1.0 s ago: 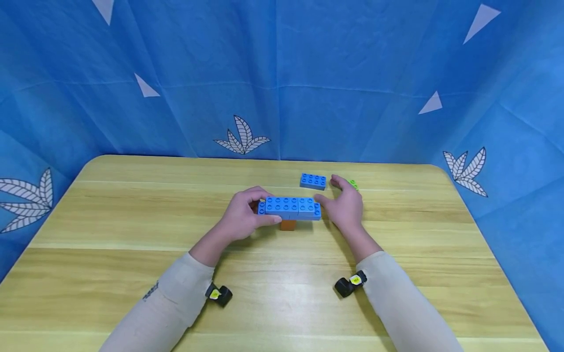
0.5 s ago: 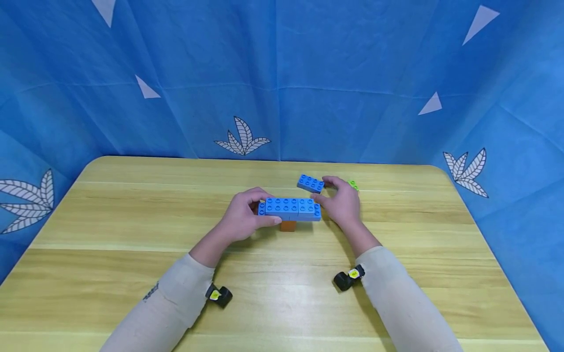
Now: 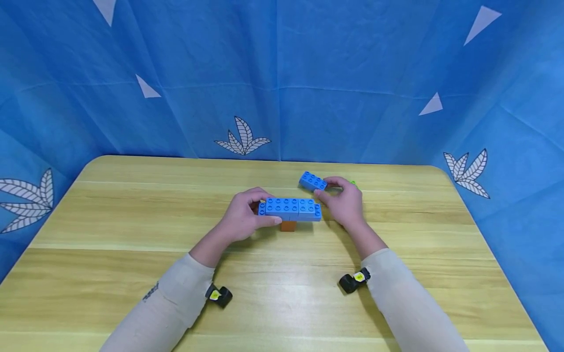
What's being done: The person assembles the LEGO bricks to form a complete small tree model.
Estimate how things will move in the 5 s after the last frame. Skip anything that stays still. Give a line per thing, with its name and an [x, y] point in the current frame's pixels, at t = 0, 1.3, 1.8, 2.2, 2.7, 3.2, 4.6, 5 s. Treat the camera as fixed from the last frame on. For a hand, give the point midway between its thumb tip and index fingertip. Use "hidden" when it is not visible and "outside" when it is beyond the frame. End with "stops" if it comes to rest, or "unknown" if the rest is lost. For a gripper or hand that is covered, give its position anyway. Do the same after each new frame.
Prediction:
blue 2x4 LEGO brick: [313, 182] [295, 196] [292, 200] stops
left hand: [282, 211] [283, 210] [283, 207] [285, 198] [285, 200] [285, 200] [284, 206] [284, 206]
right hand: [321, 185] [307, 197] [302, 201] [303, 201] [301, 202] [300, 203] [351, 188] [353, 185]

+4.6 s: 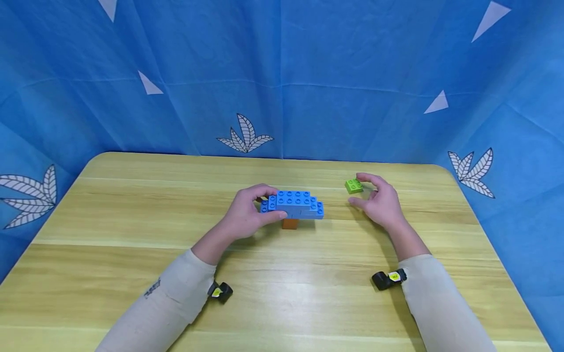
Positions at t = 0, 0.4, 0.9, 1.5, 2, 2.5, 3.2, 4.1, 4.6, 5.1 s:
LEGO tree with blue canopy and brown trunk: [291, 213] [291, 213] [291, 213] [293, 213] [295, 212] [295, 212] [295, 213] [295, 212] [295, 212] [292, 198]
blue 2x4 LEGO brick: [293, 199] [293, 199] [293, 199] [296, 199] [298, 198] [295, 199] [295, 202] [298, 204] [298, 205] [293, 180]
lime green 2x2 LEGO brick: [353, 186] [354, 184] [352, 186] [342, 184] [325, 179] [304, 188] [299, 193] [299, 193] [299, 193] [294, 170]
left hand: [286, 204] [286, 204] [286, 204] [288, 203] [290, 202] [291, 201] [291, 201] [281, 201] [272, 206] [270, 192]
right hand: [354, 187] [356, 184] [353, 184] [343, 185] [326, 181] [306, 190] [296, 194] [316, 201] [325, 209] [319, 196]

